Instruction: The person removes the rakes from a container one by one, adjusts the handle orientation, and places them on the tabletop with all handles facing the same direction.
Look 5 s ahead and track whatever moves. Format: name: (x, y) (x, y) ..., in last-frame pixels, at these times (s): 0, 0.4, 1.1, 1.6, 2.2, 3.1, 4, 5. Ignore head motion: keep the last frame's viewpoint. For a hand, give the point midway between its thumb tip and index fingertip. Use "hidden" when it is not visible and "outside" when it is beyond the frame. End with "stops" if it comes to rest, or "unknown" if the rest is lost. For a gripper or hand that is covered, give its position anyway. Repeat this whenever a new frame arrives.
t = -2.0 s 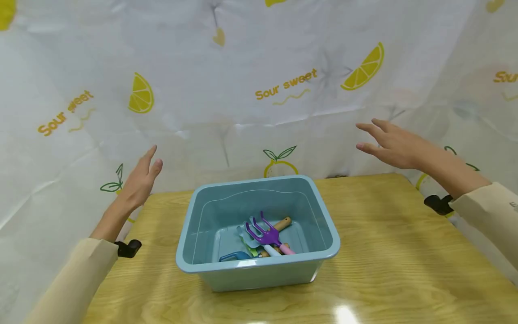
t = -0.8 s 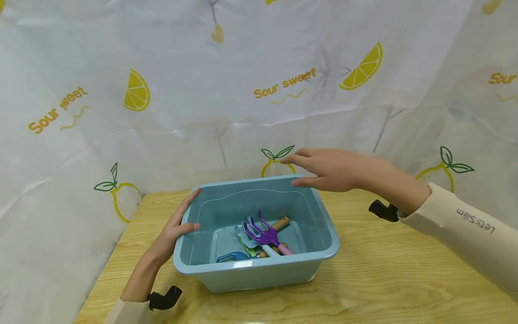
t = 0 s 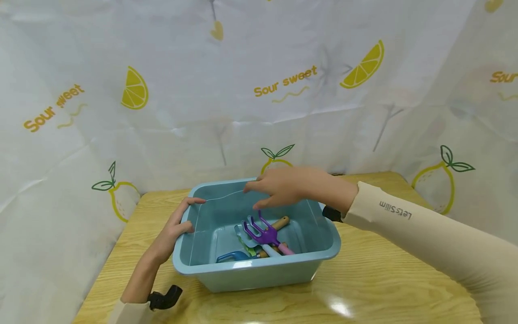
purple rake with pink handle: (272, 238) (272, 238) (272, 238) (272, 238) (272, 238) (265, 238) (260, 234) (250, 217)
right hand: (254, 203) (250, 208) (262, 225) (277, 239) (284, 247) (285, 246) (271, 235) (258, 223)

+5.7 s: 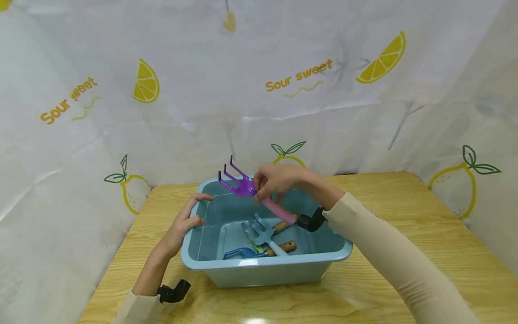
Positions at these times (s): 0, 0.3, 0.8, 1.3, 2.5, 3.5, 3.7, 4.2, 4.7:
purple rake with pink handle: (257, 192) (259, 183) (271, 171) (294, 160) (345, 160) (341, 178) stops
right hand: (263, 199) (266, 190) (278, 177) (301, 165) (349, 163) (343, 180) stops

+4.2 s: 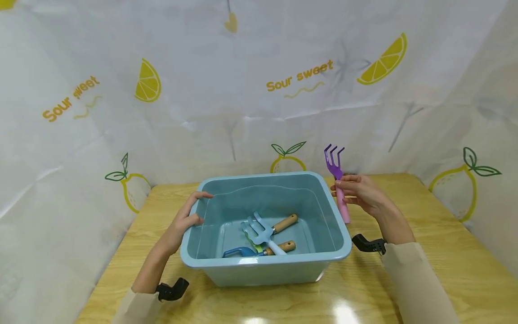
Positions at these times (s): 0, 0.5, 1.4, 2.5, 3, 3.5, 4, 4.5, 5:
purple rake with pink handle: (338, 182) (339, 181) (335, 186) (331, 188) stops
right hand: (343, 184) (344, 183) (339, 190) (335, 196) stops

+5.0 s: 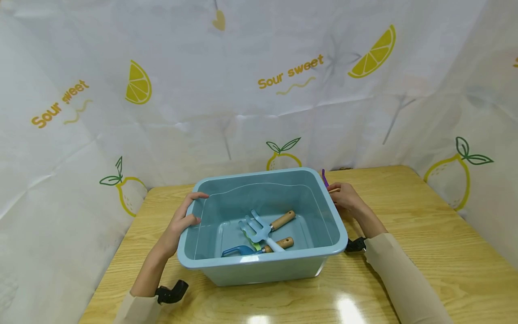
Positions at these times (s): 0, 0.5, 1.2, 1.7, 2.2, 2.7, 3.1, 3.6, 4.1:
right hand: (332, 195) (333, 195) (333, 195) (336, 187) (334, 176) (335, 169) (331, 159) (284, 166) (259, 192)

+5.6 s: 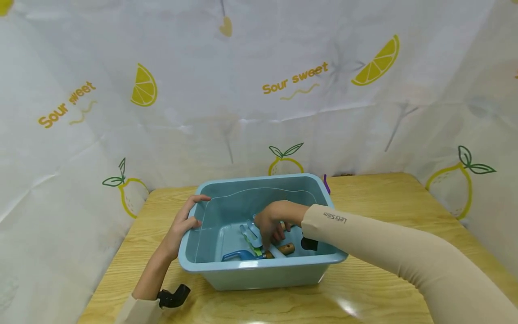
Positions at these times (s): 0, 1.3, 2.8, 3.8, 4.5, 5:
light blue rake with pale handle: (265, 241) (271, 239) (269, 225) (268, 210) (274, 196) (285, 181)
right hand: (275, 248) (281, 243) (275, 229) (278, 216) (286, 202) (295, 188)

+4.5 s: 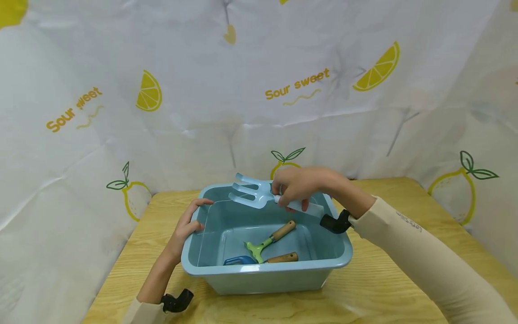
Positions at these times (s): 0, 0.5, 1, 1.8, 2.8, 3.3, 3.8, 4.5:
light blue rake with pale handle: (276, 199) (287, 184) (301, 172) (343, 169) (353, 176) (361, 177) (363, 183) (360, 195)
right hand: (288, 205) (297, 191) (311, 183) (345, 177) (357, 184) (363, 183) (366, 186) (365, 198)

